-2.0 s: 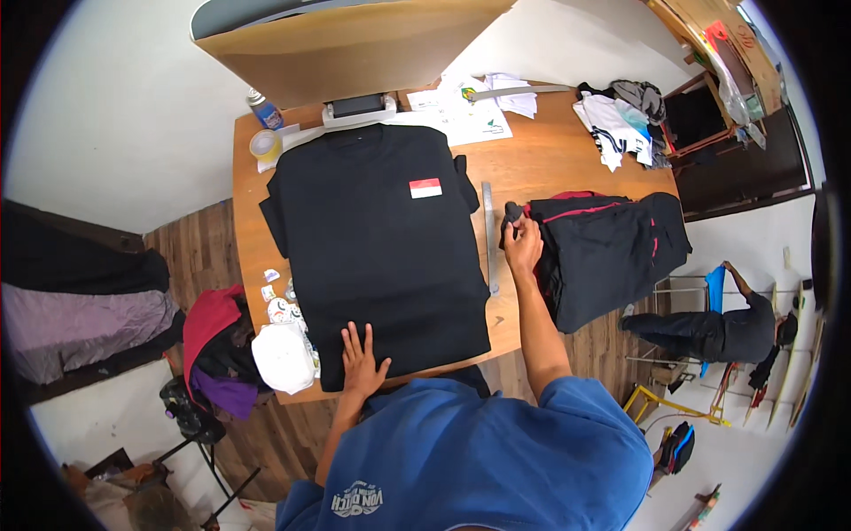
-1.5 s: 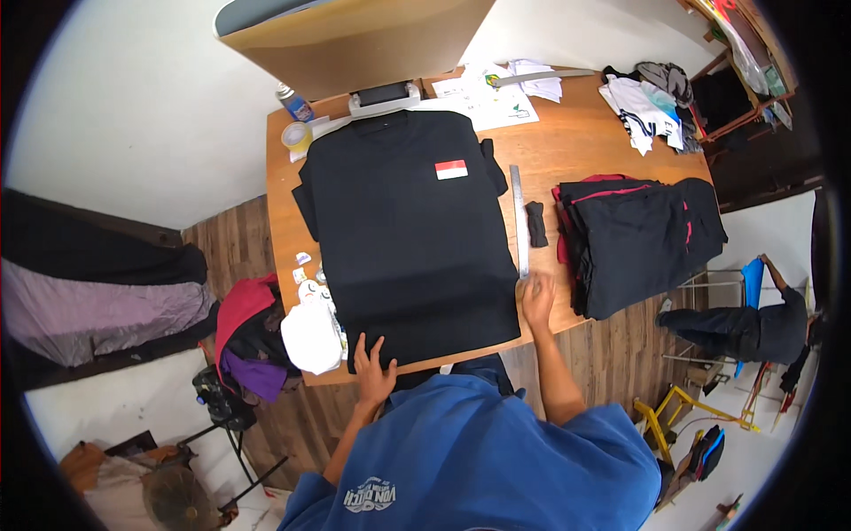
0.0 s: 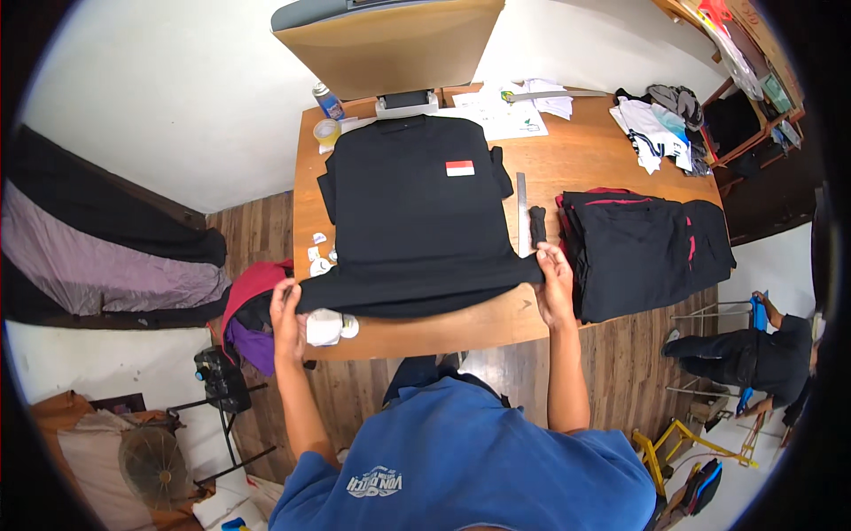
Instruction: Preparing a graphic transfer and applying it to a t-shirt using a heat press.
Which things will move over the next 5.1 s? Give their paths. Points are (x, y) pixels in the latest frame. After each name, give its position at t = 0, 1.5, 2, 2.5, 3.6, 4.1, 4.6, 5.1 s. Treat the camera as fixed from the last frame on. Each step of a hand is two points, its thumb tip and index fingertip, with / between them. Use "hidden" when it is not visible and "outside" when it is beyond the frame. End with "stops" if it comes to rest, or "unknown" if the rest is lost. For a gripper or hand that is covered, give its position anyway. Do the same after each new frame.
black t-shirt with flag print: (418, 223) (420, 214) (416, 207) (411, 167) (616, 250) (623, 255) stops
left hand: (290, 284)/(288, 279) (308, 195)/(302, 193) (323, 194)/(323, 196) (279, 181)/(269, 182) (550, 278)/(545, 246) (501, 308)/(494, 292) (357, 366)/(358, 366) (292, 333)/(288, 330)
right hand: (537, 251)/(536, 243) (533, 180)/(534, 180) (512, 175)/(514, 177) (513, 160)/(509, 159) (636, 257)/(641, 240) (599, 220)/(595, 217) (474, 327)/(477, 322) (498, 337)/(508, 319)

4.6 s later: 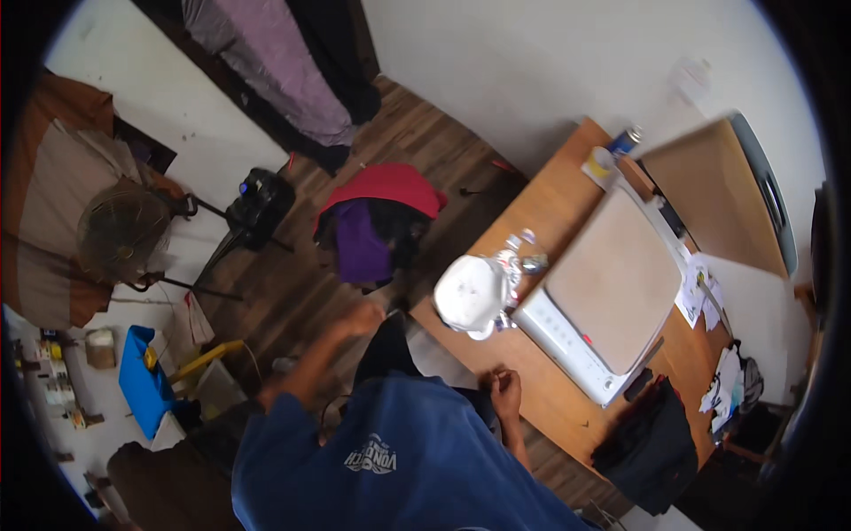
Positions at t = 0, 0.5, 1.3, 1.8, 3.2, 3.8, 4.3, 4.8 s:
red t-shirt: (386, 187) (386, 194) (379, 185) (360, 171) (152, 234) (398, 422) (494, 406) (518, 422)
left hand: (378, 316)/(377, 314) (350, 234)/(347, 228) (359, 220)/(360, 217) (360, 191)/(362, 190) (309, 291)/(323, 253) (368, 405)/(382, 385) (470, 385)/(487, 369) (505, 380)/(522, 366)
right hand: (490, 377)/(496, 375) (495, 399)/(514, 394) (507, 399)/(527, 393) (512, 396)/(531, 392) (484, 366)/(500, 365) (455, 339)/(457, 336) (517, 382)/(498, 365) (505, 419)/(516, 406)

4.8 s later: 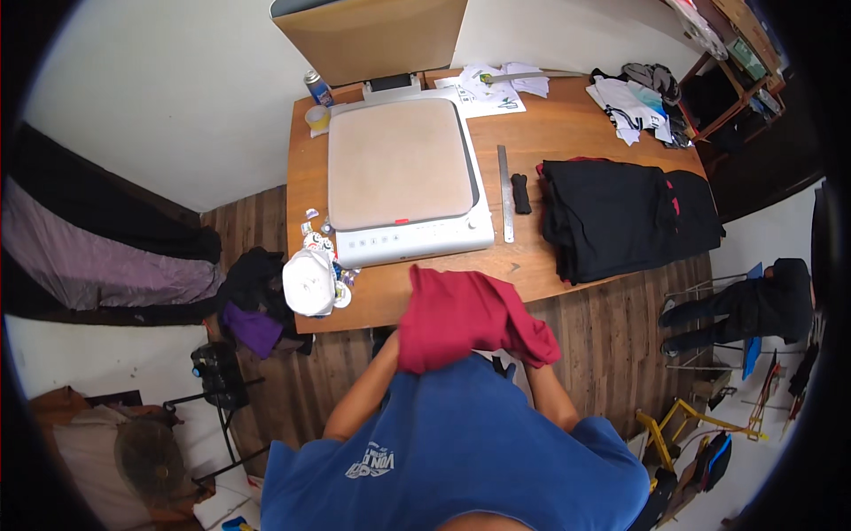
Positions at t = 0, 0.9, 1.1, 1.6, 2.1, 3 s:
red t-shirt: (465, 319) (392, 340) (393, 342) (390, 344) (391, 345) (399, 358)
left hand: (472, 299)/(473, 277) (428, 342)/(434, 306) (425, 344)/(429, 306) (422, 356)/(420, 315) (418, 352)/(413, 315) (425, 365)/(418, 329)
right hand: (491, 324)/(491, 307) (453, 224)/(449, 207) (464, 220)/(460, 206) (468, 177)/(453, 178) (503, 175)/(495, 170) (493, 158)/(486, 154)

